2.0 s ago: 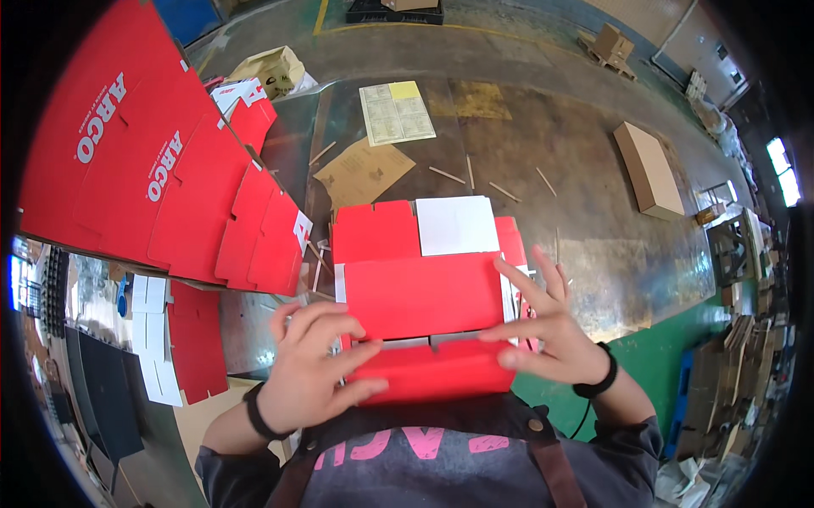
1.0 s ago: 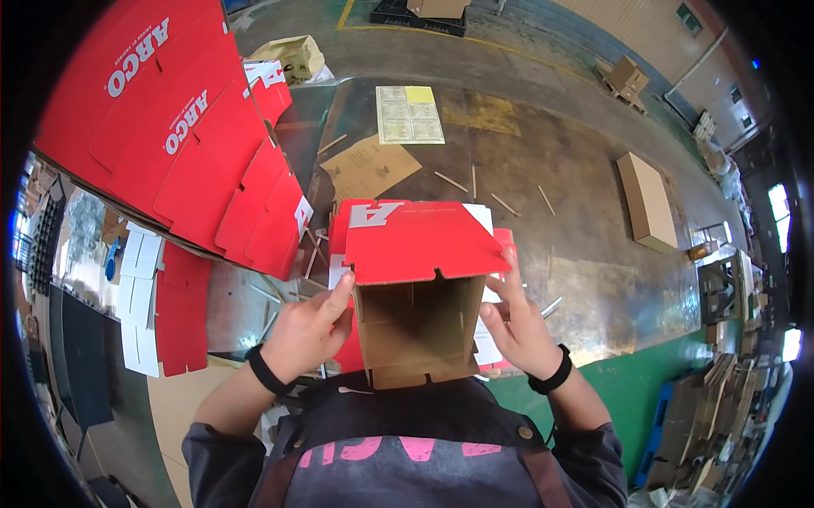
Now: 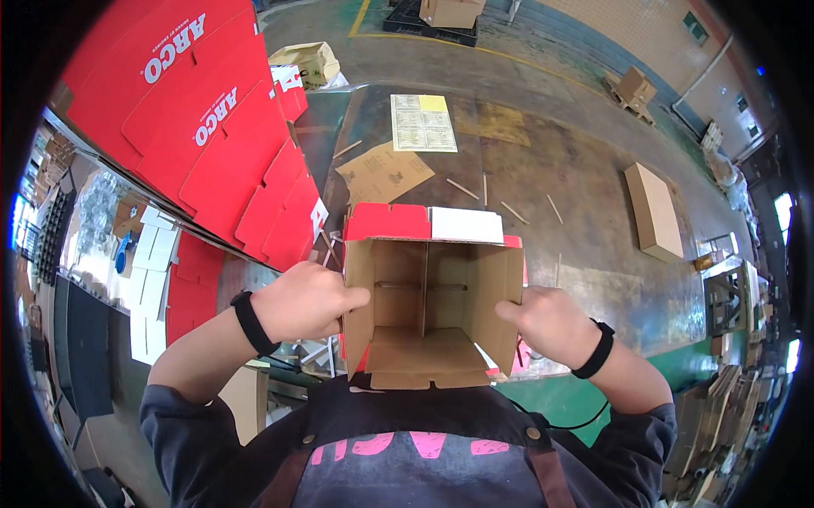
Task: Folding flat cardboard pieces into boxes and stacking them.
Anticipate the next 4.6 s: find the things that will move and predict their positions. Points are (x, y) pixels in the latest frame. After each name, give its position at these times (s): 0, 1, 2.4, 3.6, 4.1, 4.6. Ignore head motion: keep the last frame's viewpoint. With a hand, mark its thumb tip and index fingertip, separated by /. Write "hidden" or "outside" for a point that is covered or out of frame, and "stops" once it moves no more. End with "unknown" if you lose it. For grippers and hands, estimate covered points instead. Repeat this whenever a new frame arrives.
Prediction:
red and white ARCO box: (430, 309) (558, 17) hidden hidden hidden hidden
red and white ARCO box: (429, 224) (429, 224) (429, 275) (488, 266) (433, 280) (408, 285)
left hand: (335, 316)/(344, 305) (107, 163)/(85, 132) (341, 269)/(352, 268) (366, 270)/(342, 238) (359, 291)/(328, 291) (374, 373)/(368, 311)
right hand: (521, 321)/(514, 315) (683, 116)/(666, 93) (500, 303)/(515, 295) (505, 326)/(515, 279) (516, 317)/(521, 288) (528, 298)/(479, 285)

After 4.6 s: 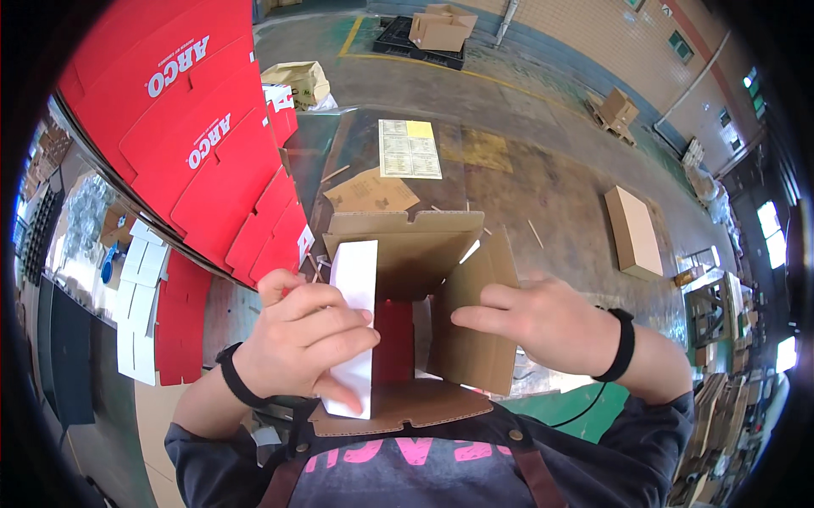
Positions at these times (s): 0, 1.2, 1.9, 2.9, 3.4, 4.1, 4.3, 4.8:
red and white ARCO box: (413, 320) (408, 334) (408, 328) (412, 348) (413, 343) (407, 324) (408, 317) (412, 304)
left hand: (367, 395)/(362, 337) (384, 392)/(379, 355) (411, 394)/(433, 351) (403, 400)/(425, 392) (380, 409)/(385, 373) (371, 315)/(347, 285) (377, 309)/(374, 284) (355, 349)/(323, 277)
right hand: (510, 323)/(465, 313) (440, 379)/(455, 340) (431, 261)/(424, 199) (417, 344)/(374, 311) (485, 400)/(466, 352) (471, 319)/(471, 305) (463, 315)/(455, 302) (493, 335)/(508, 291)

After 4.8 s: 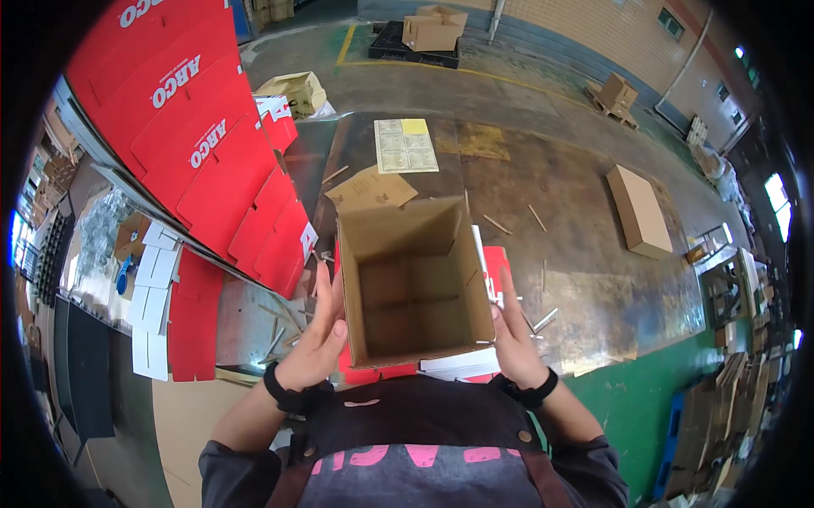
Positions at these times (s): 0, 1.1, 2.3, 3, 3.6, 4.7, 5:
red and white ARCO box: (410, 286) (414, 317) hidden hidden hidden hidden hidden
red and white ARCO box: (432, 367) (432, 367) (432, 367) (432, 367) (414, 295) (492, 289) (455, 255)
tall stack of nested red and white boxes: (191, 140) (191, 140) (153, 133) (199, 129) stops
left hand: (351, 327)/(320, 261) (336, 324)/(364, 282) unknown
right hand: (490, 310)/(504, 267) (511, 323)/(500, 278) unknown

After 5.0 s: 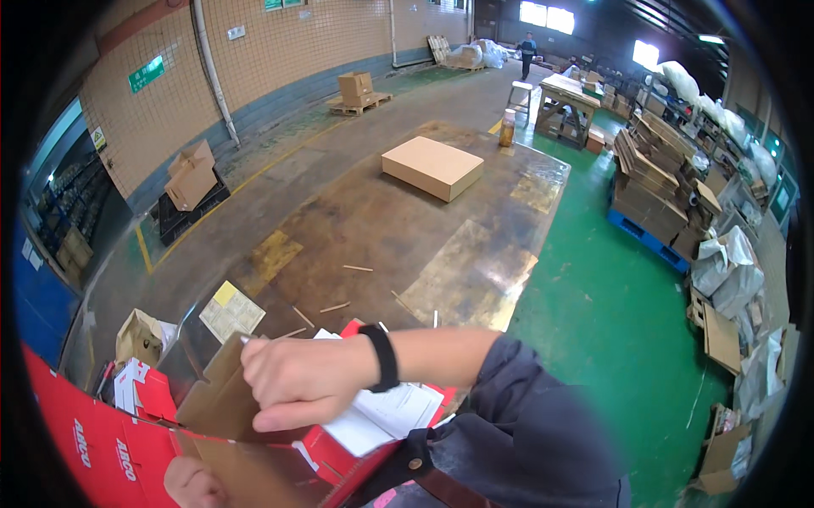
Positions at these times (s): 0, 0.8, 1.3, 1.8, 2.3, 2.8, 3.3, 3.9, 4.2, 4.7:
red and white ARCO box: (254, 438) (290, 431) (283, 438) (278, 443) (292, 445) (297, 437) (299, 448) (299, 426) (301, 430) (321, 442)
left hand: (215, 484)/(223, 489) (247, 491)/(242, 482) (224, 497)/(204, 471) (295, 481)/(270, 487) (332, 482)/(314, 467) (349, 460)/(319, 429) (368, 475)/(382, 452) outside/(331, 503) (302, 490)/(299, 482) (296, 463)/(281, 452)
right hand: (277, 427)/(307, 407) (306, 391)/(304, 367) (381, 389)/(374, 382) (336, 470)/(342, 448) (353, 478)/(337, 460) (328, 446)/(301, 430) (320, 465)/(272, 444) (352, 464)/(322, 461) (336, 443)/(327, 447) (344, 414)/(353, 391)

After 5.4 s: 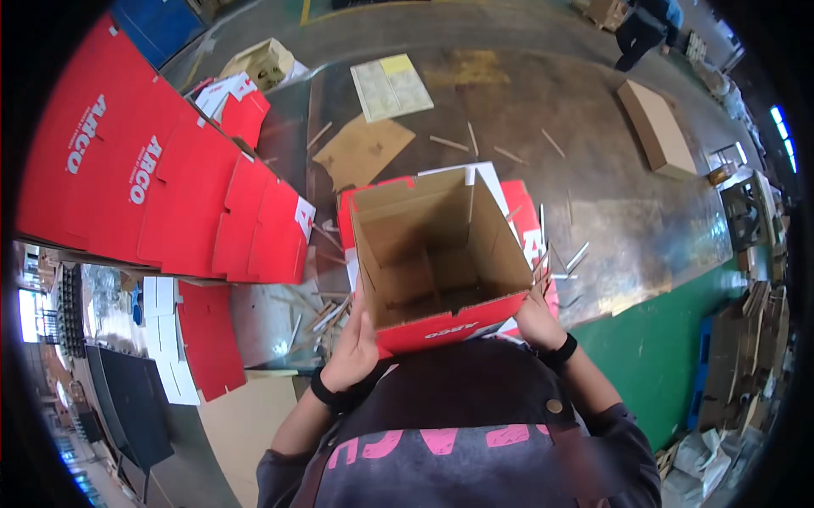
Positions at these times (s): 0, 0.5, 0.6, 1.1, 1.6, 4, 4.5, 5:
red and white ARCO box: (435, 264) (434, 265) (433, 263) (415, 228) (414, 233) hidden hidden hidden
tall stack of nested red and white boxes: (140, 171) (140, 171) (140, 171) (140, 171) (140, 171) (115, 174) (157, 144) (63, 184)
left hand: (363, 332)/(363, 294) (337, 287)/(357, 269) (334, 282)/(355, 268) (340, 256)/(351, 250) (353, 270)/(352, 260) unknown
right hand: (511, 283)/(506, 251) (530, 247)/(508, 242) (524, 242)/(504, 239) (495, 230)/(488, 223) (524, 232)/(519, 213) (275, 222)/(292, 219) (273, 204)/(283, 197) (299, 213)/(291, 220)

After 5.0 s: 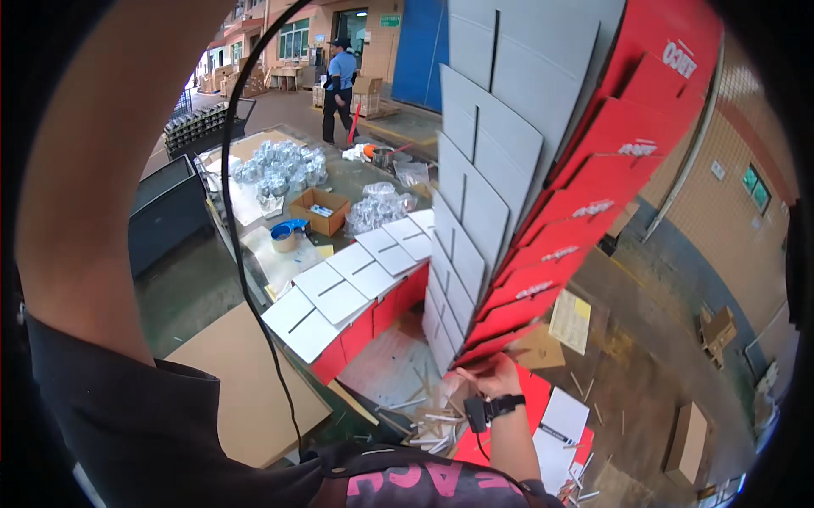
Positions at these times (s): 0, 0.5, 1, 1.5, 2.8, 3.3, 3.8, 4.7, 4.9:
red and white ARCO box: (541, 425) (541, 425) (541, 425) (541, 425) (633, 456) (650, 450) (618, 436) (632, 449) (627, 448)
tall stack of nested red and white boxes: (534, 203) (384, 155) (398, 235) stops
left hand: outside (170, 257)/(168, 213) (279, 381)/(275, 360) (334, 433)/(341, 432) (592, 458)/(597, 457) (627, 460)/(604, 436) (592, 420)/(588, 405) (595, 434)/(579, 427) (586, 415)/(566, 423)
right hand: (496, 348)/(483, 345) (568, 207)/(565, 202) (486, 224)/(498, 218) (633, 429)/(629, 428) (626, 450)/(634, 421) (663, 485)/(653, 478) (608, 455)/(616, 446) (614, 488)/(624, 473) (618, 480)/(624, 471)

